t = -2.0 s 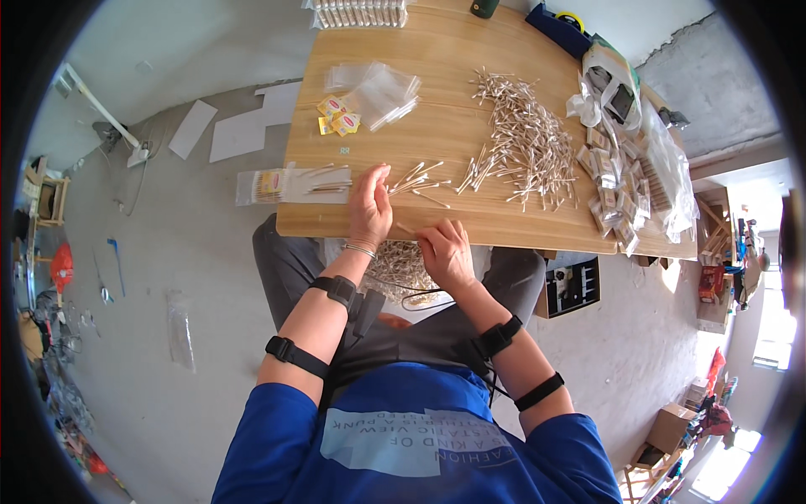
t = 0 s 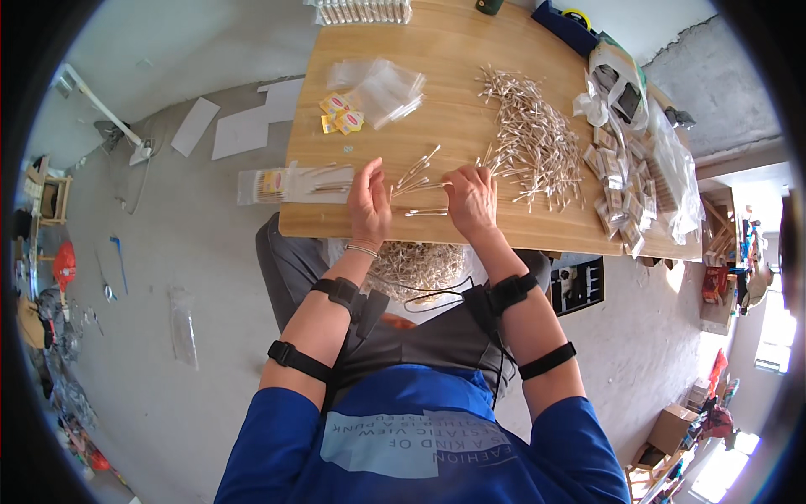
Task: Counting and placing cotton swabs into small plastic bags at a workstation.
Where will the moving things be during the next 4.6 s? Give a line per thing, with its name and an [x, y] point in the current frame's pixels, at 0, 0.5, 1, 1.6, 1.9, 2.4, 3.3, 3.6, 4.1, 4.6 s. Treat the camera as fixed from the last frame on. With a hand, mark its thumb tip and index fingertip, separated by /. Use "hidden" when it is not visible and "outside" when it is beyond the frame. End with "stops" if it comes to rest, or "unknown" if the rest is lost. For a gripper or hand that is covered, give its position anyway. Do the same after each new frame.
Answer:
wooden cotton swab: hidden hidden hidden hidden hidden hidden [427, 212] [432, 215] [427, 244] [428, 250]
left hand: [378, 180]/[379, 159] [375, 174]/[376, 157] [376, 174]/[378, 159] [378, 174]/[379, 160] [375, 173]/[377, 159] [371, 171]/[373, 158] [389, 181]/[394, 172] [428, 200]/[433, 196] [422, 228]/[429, 228] [416, 235]/[424, 238]
right hand: [448, 187]/[445, 179] [425, 189]/[421, 176] [440, 193]/[440, 189] [478, 219]/[483, 218] [476, 244]/[477, 243] [407, 207]/[401, 205] [432, 216]/[438, 214] [433, 230]/[438, 229] [426, 254]/[429, 248] [430, 256]/[425, 265]

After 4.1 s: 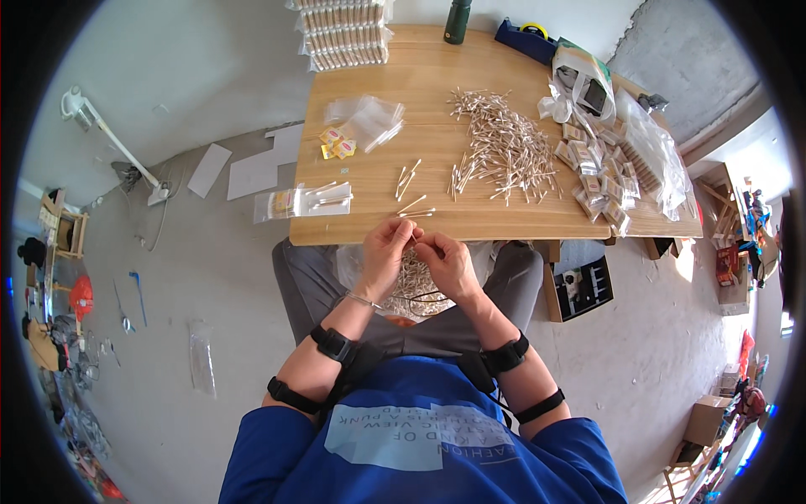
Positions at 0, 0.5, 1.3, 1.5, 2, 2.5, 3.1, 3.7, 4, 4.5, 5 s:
wooden cotton swab: [414, 238] [416, 245] [414, 184] hidden hidden hidden hidden hidden hidden hidden hidden
wooden cotton swab: hidden hidden hidden [414, 185] [400, 207] [406, 236] [409, 236] [410, 232] [412, 239] [411, 243] [404, 232]
left hand: [407, 223]/[414, 225] [404, 231]/[412, 235] [402, 234]/[400, 241] [393, 225]/[394, 233] [389, 188]/[403, 189] [399, 218]/[411, 225] [399, 219]/[414, 226] [401, 219]/[413, 218] [404, 228]/[414, 232] [403, 235]/[411, 237] [392, 223]/[403, 217]
right hand: [415, 247]/[418, 243] [419, 250]/[417, 260] [410, 188]/[419, 192] [415, 189]/[423, 194] [404, 213]/[408, 212] [405, 246]/[409, 246] [412, 241]/[412, 247] [415, 238]/[415, 250] [415, 247]/[412, 256] [414, 246]/[415, 257] [414, 237]/[408, 255]

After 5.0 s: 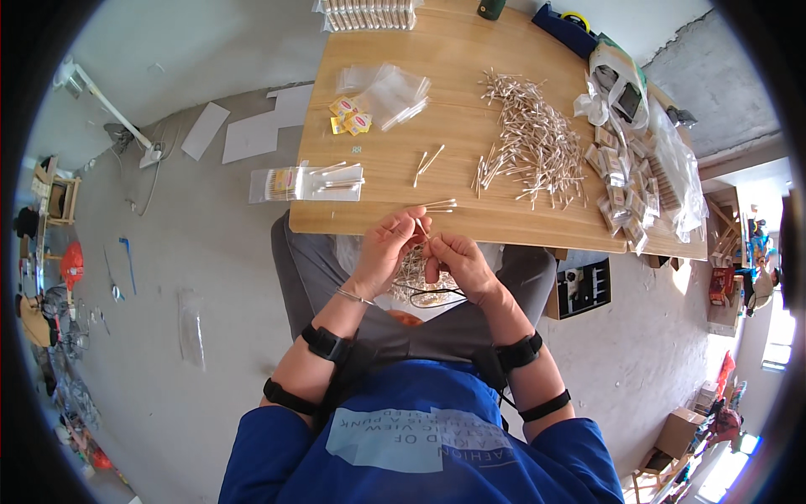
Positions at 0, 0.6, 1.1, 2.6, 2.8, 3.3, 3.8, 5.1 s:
small bunch of cotton swabs: [427, 165] [427, 165] [427, 165] [393, 225] [400, 209] [402, 176] [400, 169] [401, 169]
wooden cotton swab: [422, 229] [426, 246] [425, 229] hidden hidden hidden hidden hidden
left hand: [410, 219]/[421, 212] [418, 241]/[418, 243] [421, 235]/[418, 226] [384, 230]/[384, 225] [389, 215]/[389, 209] [408, 201]/[417, 184] [407, 197]/[410, 178] [408, 199]/[412, 174]
right hand: [432, 237]/[423, 255] [433, 252]/[437, 253] [432, 233]/[434, 228] [446, 235]/[443, 218] [444, 256]/[442, 242] [467, 188]/[480, 168] [477, 212]/[481, 195] [485, 223]/[498, 206]

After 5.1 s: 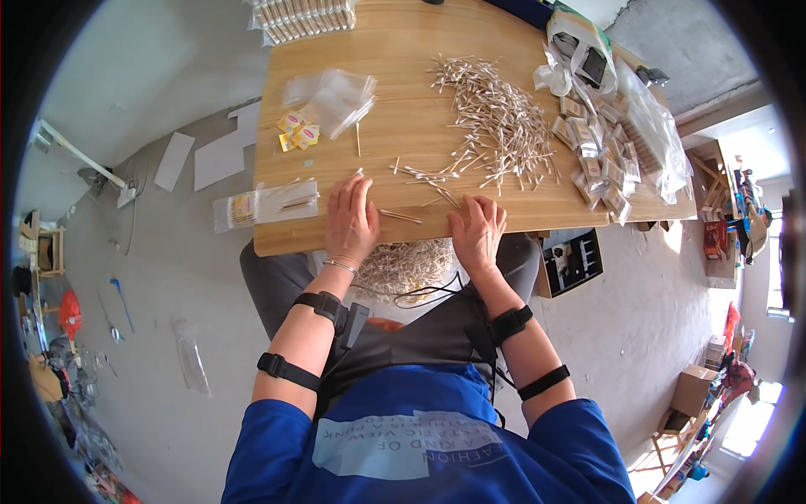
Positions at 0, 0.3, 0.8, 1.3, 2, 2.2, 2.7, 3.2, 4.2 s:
right hand: [453, 217]/[464, 197] [438, 210]/[438, 199] [428, 199]/[430, 187] [454, 165]/[450, 157] [436, 186]/[434, 175] [436, 184]/[436, 177] [440, 183]/[442, 177] [438, 197]/[439, 193] [397, 151]/[408, 155]

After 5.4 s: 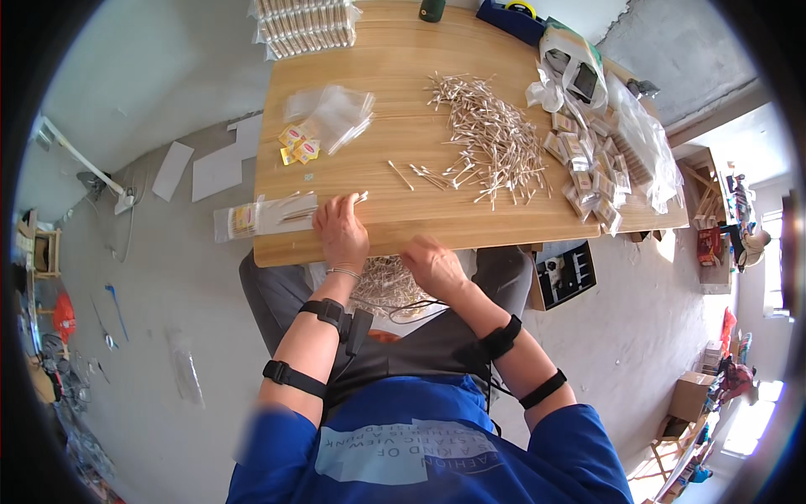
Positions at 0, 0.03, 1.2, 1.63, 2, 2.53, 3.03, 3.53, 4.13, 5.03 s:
large bunch of cotton swabs: [295, 209] [295, 209] [295, 209] [295, 209] [295, 209] [295, 209] [295, 209] [292, 210] [291, 210] [311, 208]
small bunch of cotton swabs: [356, 199] [358, 199] [356, 201] [355, 199] [353, 202] [361, 201] [348, 218] [314, 220] hidden hidden
left hand: [352, 214]/[354, 193] [352, 215]/[354, 193] [353, 216]/[349, 191] [352, 212]/[347, 187] [342, 215]/[335, 186] [354, 215]/[348, 186] [302, 215]/[300, 184] [291, 220]/[289, 192] [290, 208]/[286, 186] [291, 203]/[304, 183]
right hand: [409, 254]/[411, 250] [411, 250]/[412, 246] [431, 201]/[433, 200] [389, 231]/[394, 226] [408, 191]/[411, 190] [367, 195]/[361, 191] [364, 218]/[356, 208] [330, 226]/[322, 205] [313, 232]/[318, 190] [331, 232]/[349, 190]

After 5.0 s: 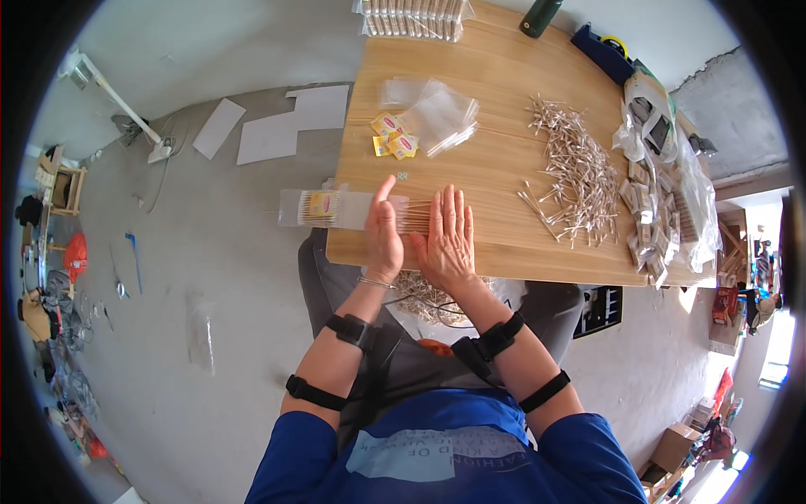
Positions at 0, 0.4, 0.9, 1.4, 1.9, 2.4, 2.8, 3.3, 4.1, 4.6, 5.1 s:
large bunch of cotton swabs: [417, 215] [409, 216] [425, 217] [432, 218] [437, 226] [440, 214] [438, 220] [421, 215] [443, 219] [451, 210] [451, 211]
left hand: [387, 202]/[396, 179] [385, 194]/[394, 171] [411, 204]/[413, 180] [447, 246]/[430, 198] [450, 262]/[434, 214] [451, 224]/[433, 182] [411, 202]/[395, 176] [366, 189]/[390, 177] [434, 231]/[429, 191] [425, 236]/[429, 191] [418, 222]/[427, 192]
right hand: [412, 235]/[439, 196] [400, 232]/[420, 193] [426, 209]/[437, 180] [471, 208]/[480, 184] [468, 211]/[476, 186] [465, 211]/[469, 189] [441, 206]/[454, 181] [412, 235]/[433, 194] [490, 229]/[501, 201] [497, 236]/[505, 213] [532, 231]/[545, 212]

